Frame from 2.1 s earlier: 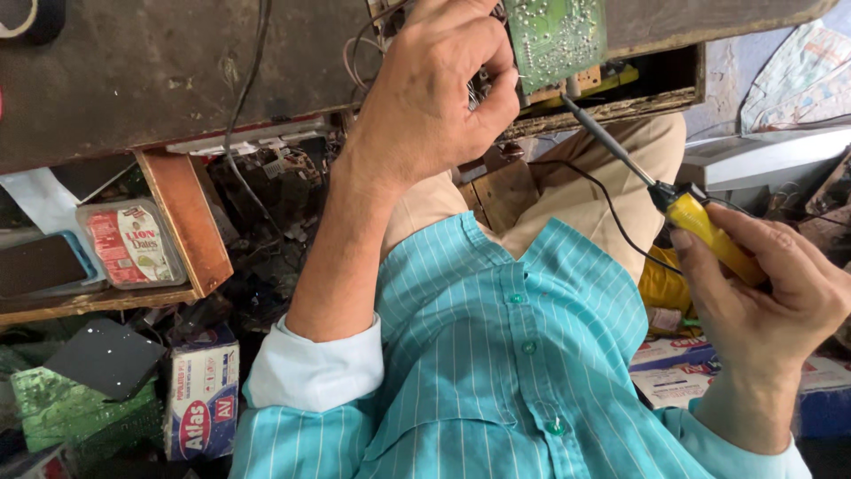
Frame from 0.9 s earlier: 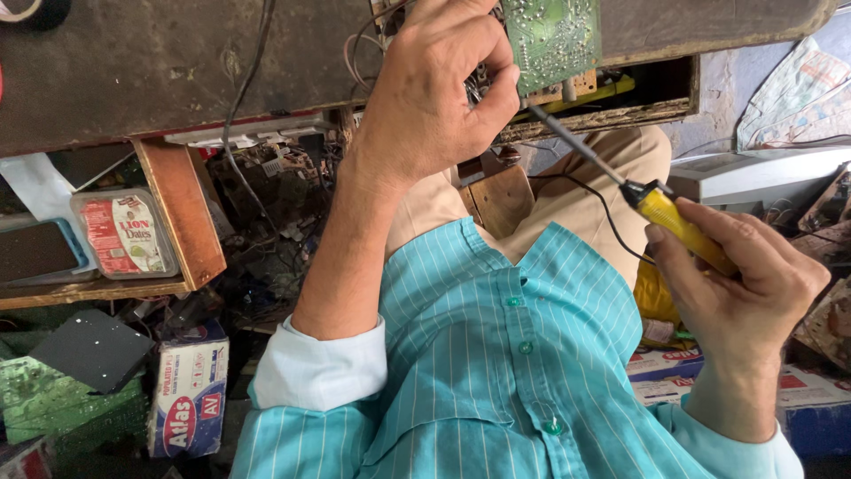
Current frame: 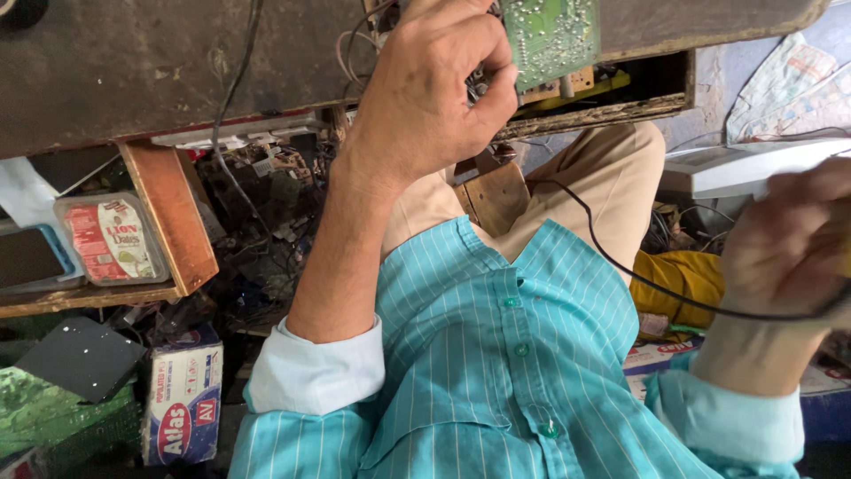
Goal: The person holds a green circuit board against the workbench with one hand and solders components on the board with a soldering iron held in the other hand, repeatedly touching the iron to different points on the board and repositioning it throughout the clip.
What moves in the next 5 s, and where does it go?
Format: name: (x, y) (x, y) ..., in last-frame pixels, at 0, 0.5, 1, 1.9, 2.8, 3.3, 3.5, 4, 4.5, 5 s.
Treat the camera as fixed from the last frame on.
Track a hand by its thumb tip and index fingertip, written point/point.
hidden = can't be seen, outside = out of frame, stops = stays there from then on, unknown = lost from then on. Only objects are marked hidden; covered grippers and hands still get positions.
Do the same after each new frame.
yellow-handled soldering iron: (846, 255) (798, 44) (747, 153) (646, 202) (638, 202) (639, 203) (646, 201) (660, 209) (641, 210) (632, 203)
right hand: (822, 187)/(801, 177) (838, 50)/(832, 33) (765, 194)/(795, 156) (663, 232)/(688, 207) (656, 231)/(680, 205) (656, 234)/(681, 206) (665, 228)/(691, 196) (674, 240)/(701, 213) (655, 238)/(682, 213) (647, 232)/(672, 206)

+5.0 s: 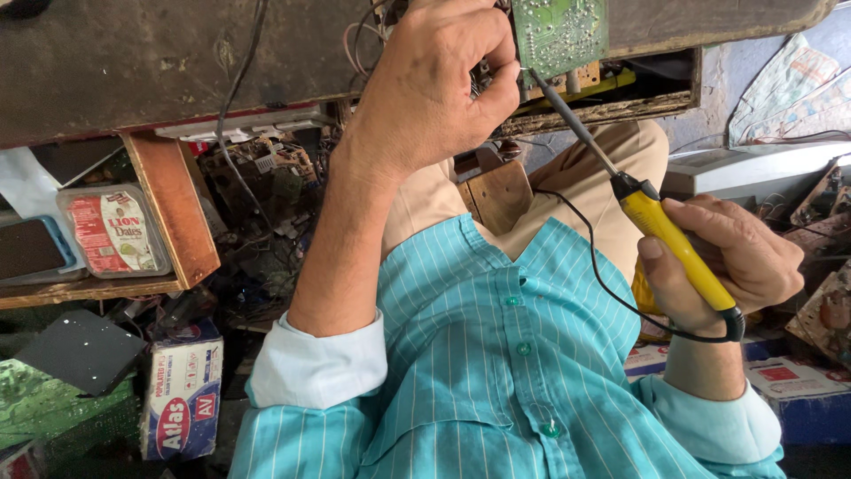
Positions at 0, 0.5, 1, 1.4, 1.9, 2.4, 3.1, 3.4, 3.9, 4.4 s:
yellow-handled soldering iron: (636, 201) (635, 200) (634, 199) (634, 198) (669, 212) (624, 220) (614, 215) (601, 221) (635, 219) (619, 216)
left hand: (504, 63)/(485, 72) (504, 59)/(487, 70) (500, 56)/(486, 60) (501, 53)/(487, 58) (502, 60)/(488, 65) (505, 64)/(493, 68) (507, 60)/(494, 69) (507, 64)/(494, 66) (514, 62)/(501, 60) (519, 66)/(509, 58)
right hand: (650, 231)/(676, 204) (650, 229)/(675, 202) (650, 228)/(677, 197) (649, 228)/(675, 200) (680, 243)/(710, 216) (633, 250)/(663, 220) (620, 242)/(651, 220) (607, 247)/(631, 229) (639, 248)/(672, 225) (626, 247)/(658, 223)

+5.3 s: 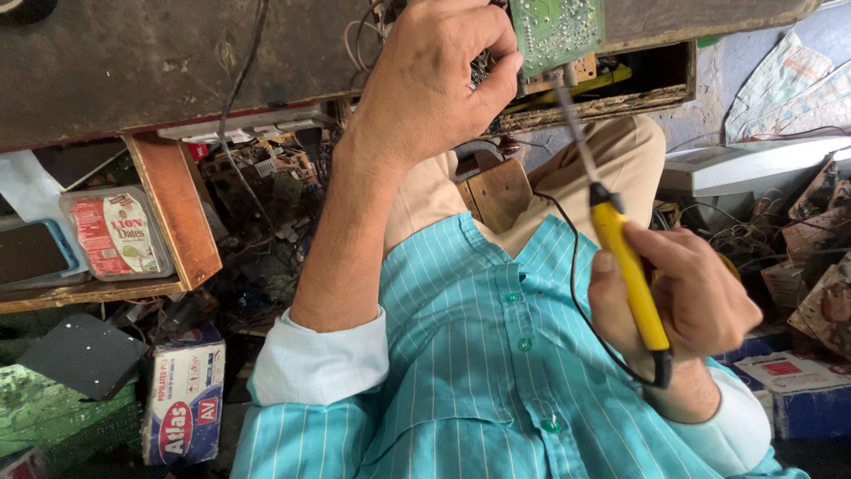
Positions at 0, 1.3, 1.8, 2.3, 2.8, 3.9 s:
yellow-handled soldering iron: (606, 217) (651, 206) (723, 170) (784, 72) (737, 40) outside
green circuit board: (556, 23) (549, 16) (546, 16) (546, 10) (547, 14) (543, 3)
left hand: (511, 56)/(495, 56) (515, 53)/(502, 51) (527, 25)/(506, 28) (522, 14)/(505, 10) (526, 22)/(508, 18) (531, 59)/(512, 39)
right hand: (613, 246)/(646, 224) (669, 238)/(696, 219) (771, 243)/(785, 196) (737, 160)/(761, 128) (682, 88)/(698, 78) (555, 40)/(611, 5)

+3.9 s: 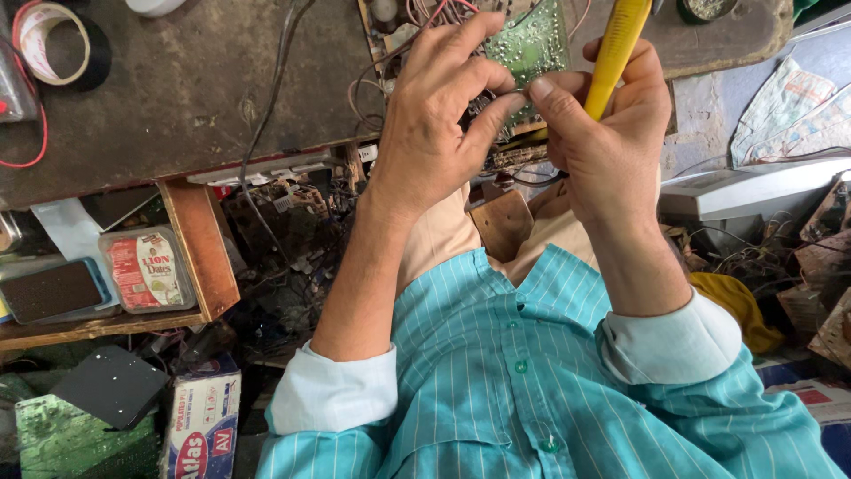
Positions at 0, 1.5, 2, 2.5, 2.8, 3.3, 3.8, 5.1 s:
yellow-handled soldering iron: (633, 5) (634, 28) (621, 41) (680, 175) (658, 184) (644, 175) (648, 172) (661, 162)
left hand: (520, 101)/(501, 85) (517, 58)/(503, 56) (503, 57)/(487, 59) (517, 71)/(496, 73) (518, 69)/(499, 72) (520, 68)/(499, 73) (520, 66)/(500, 75) (523, 64)/(504, 67)
right hand: (541, 84)/(591, 51) (560, 90)/(593, 70) (566, 100)/(590, 89) (682, 200)/(712, 184) (668, 212)/(694, 192) (658, 201)/(681, 174) (659, 199)/(684, 174) (677, 193)/(697, 165)

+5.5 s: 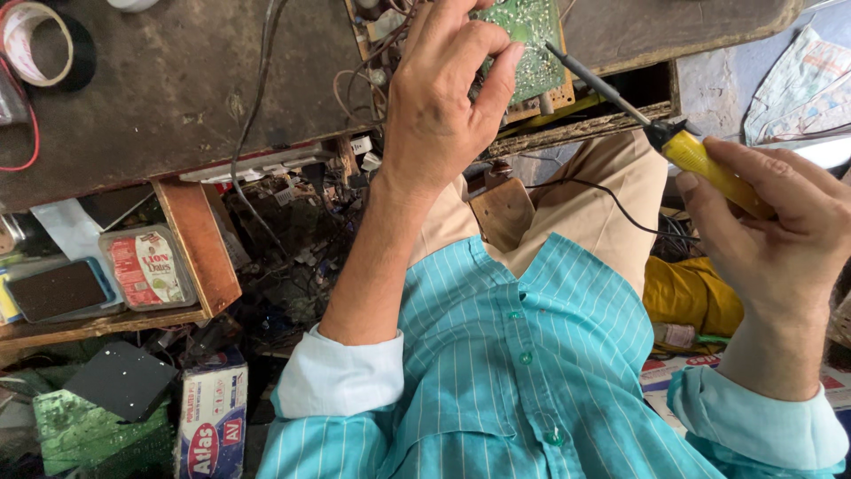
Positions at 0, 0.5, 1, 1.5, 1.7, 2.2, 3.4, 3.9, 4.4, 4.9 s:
yellow-handled soldering iron: (677, 145) (660, 175) (628, 176) (682, 173) (743, 133) (753, 28) (735, 23) (732, 24) (730, 26) (739, 20)
right hand: (694, 179)/(714, 150) (668, 207)/(695, 181) (637, 210)/(659, 190) (678, 210)/(705, 180) (757, 175)/(777, 151) (755, 35)/outside (723, 21)/outside (729, 31)/outside (731, 43)/outside (738, 26)/outside

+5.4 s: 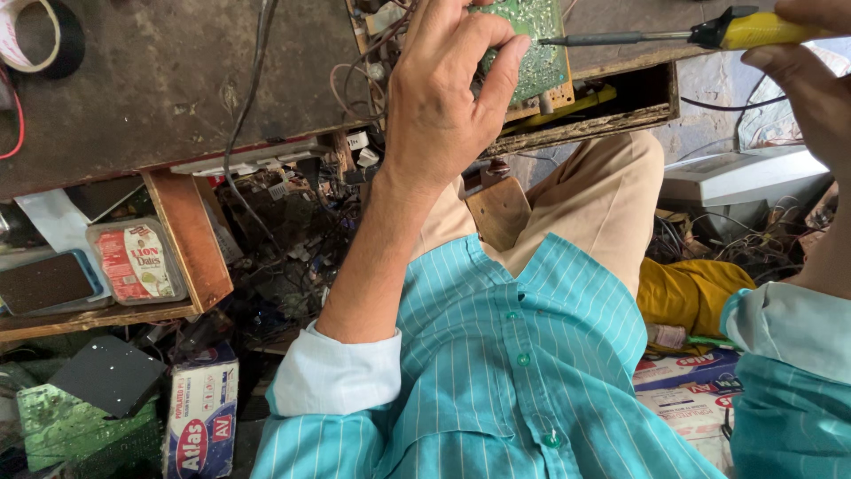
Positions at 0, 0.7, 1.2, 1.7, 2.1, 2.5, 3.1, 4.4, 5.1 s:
yellow-handled soldering iron: (730, 31) (807, 20) (633, 12) (654, 6) (669, 8) (683, 6) (725, 84) (646, 164) (660, 147)
thin piece of solder wire: hidden hidden (535, 72) (529, 75) (527, 62) (524, 49) (519, 28) stops
left hand: (523, 40)/(504, 42) (526, 56)/(500, 53) (531, 71)/(502, 68) (539, 116)/(516, 66) (536, 74)/(510, 61) (534, 80)/(509, 66) (502, 30)/(483, 35) stops
right hand: (730, 34)/outside (734, 78)/(748, 56) (541, 72)/(588, 55) (547, 75)/(604, 40) (560, 76)/(617, 46) (576, 69)/(630, 40) (698, 129)/(730, 106) (662, 193)/(685, 173) (681, 173)/(697, 145)

